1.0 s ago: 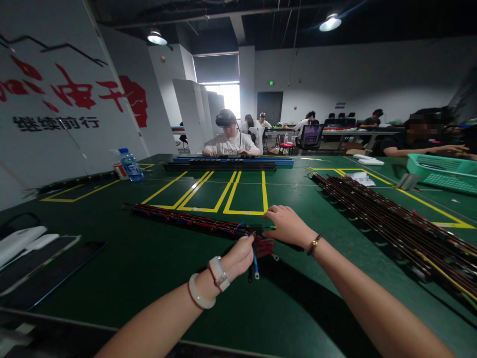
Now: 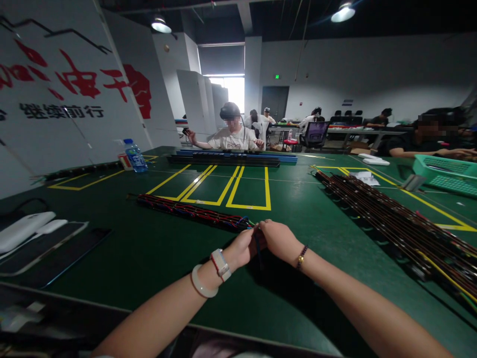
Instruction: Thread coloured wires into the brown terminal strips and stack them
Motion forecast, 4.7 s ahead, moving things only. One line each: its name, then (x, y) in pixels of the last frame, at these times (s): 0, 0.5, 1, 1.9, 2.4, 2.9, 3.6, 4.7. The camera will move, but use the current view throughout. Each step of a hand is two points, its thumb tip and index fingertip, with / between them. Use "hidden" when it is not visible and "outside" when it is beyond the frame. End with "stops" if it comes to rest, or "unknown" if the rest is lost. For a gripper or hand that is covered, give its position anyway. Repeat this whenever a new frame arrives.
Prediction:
terminal strip with red and blue wires and black socket: (200, 214) (201, 214) (203, 215) (200, 215) (199, 215) (200, 206) (205, 192) (203, 202)
right hand: (268, 234)/(262, 233) (265, 225)/(274, 230) (275, 226)/(280, 231) (272, 238)/(260, 230) (270, 234)/(263, 229) (234, 209)/(240, 213) (254, 216)/(251, 209) (264, 250)/(258, 250)

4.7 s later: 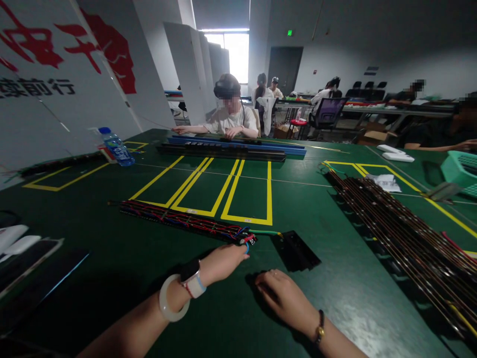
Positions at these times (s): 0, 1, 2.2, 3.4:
left hand: (246, 257)/(245, 263) (251, 251)/(250, 256) (264, 243)/(265, 242) (257, 242)/(258, 249)

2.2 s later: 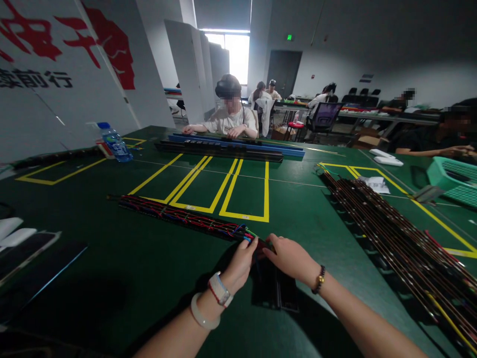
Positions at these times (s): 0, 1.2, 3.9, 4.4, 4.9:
right hand: (266, 249)/(268, 247) (266, 221)/(267, 218) (226, 256)/(223, 249) (268, 236)/(263, 218) (265, 239)/(264, 239)

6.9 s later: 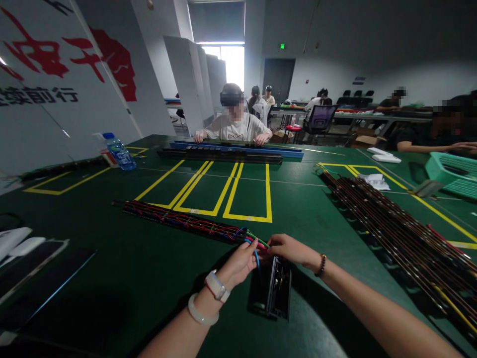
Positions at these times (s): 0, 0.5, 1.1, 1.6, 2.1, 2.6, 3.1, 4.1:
right hand: (267, 253)/(269, 253) (269, 247)/(269, 248) (271, 242)/(274, 248) (272, 231)/(277, 237) (261, 213)/(264, 214) (272, 244)/(261, 233) (263, 233)/(259, 233) (290, 241)/(282, 242)

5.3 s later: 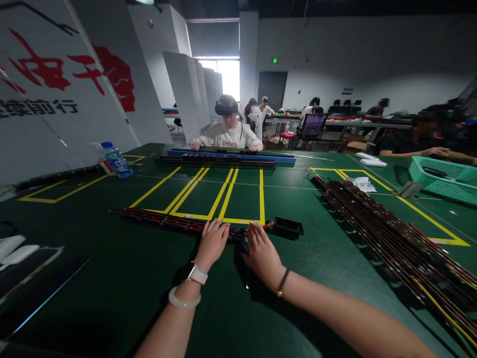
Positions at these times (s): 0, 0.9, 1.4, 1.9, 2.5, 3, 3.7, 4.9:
terminal strip with red and blue wires and black socket: (192, 225) (190, 223) (195, 218) (201, 201) (210, 184) (211, 182) (215, 182) (215, 182)
brown terminal strip with yellow and green wires: hidden hidden hidden hidden (364, 231) (365, 232) (331, 246) (192, 232)
left hand: (228, 229)/(230, 225) (230, 229)/(232, 225) (234, 223)/(237, 220) (243, 203)/(244, 199) (248, 188)/(248, 186) (249, 186)/(248, 184) (246, 199)/(247, 188) (253, 263)/(257, 268)
right hand: (241, 255)/(245, 229) (257, 242)/(251, 228) (249, 230)/(255, 223) (256, 203)/(260, 201) (312, 229)/(311, 217) (380, 258)/(400, 258) (366, 286)/(375, 276) (251, 237)/(252, 234)

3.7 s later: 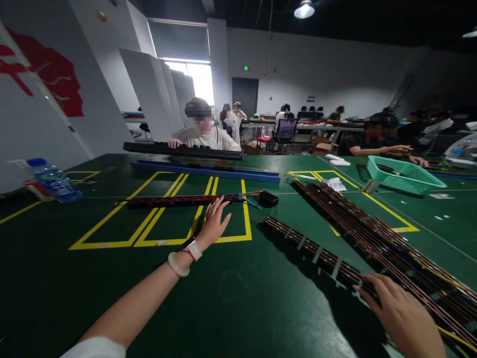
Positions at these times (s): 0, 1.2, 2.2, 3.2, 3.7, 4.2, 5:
brown terminal strip with yellow and green wires: (320, 256) (166, 271) (166, 266) (164, 266) (164, 270) (163, 271) (168, 261)
left hand: (230, 215)/(230, 203) (244, 294)/(249, 296) (238, 264)/(243, 267) (243, 280)/(242, 291) (233, 286)/(226, 303) (222, 281)/(226, 289) (229, 265)/(235, 271)
right hand: (357, 294)/(362, 279) (239, 260)/(240, 255) (244, 259)/(245, 260) (264, 244)/(259, 242) (254, 254)/(252, 245) (236, 270)/(240, 267) (236, 268)/(236, 271)

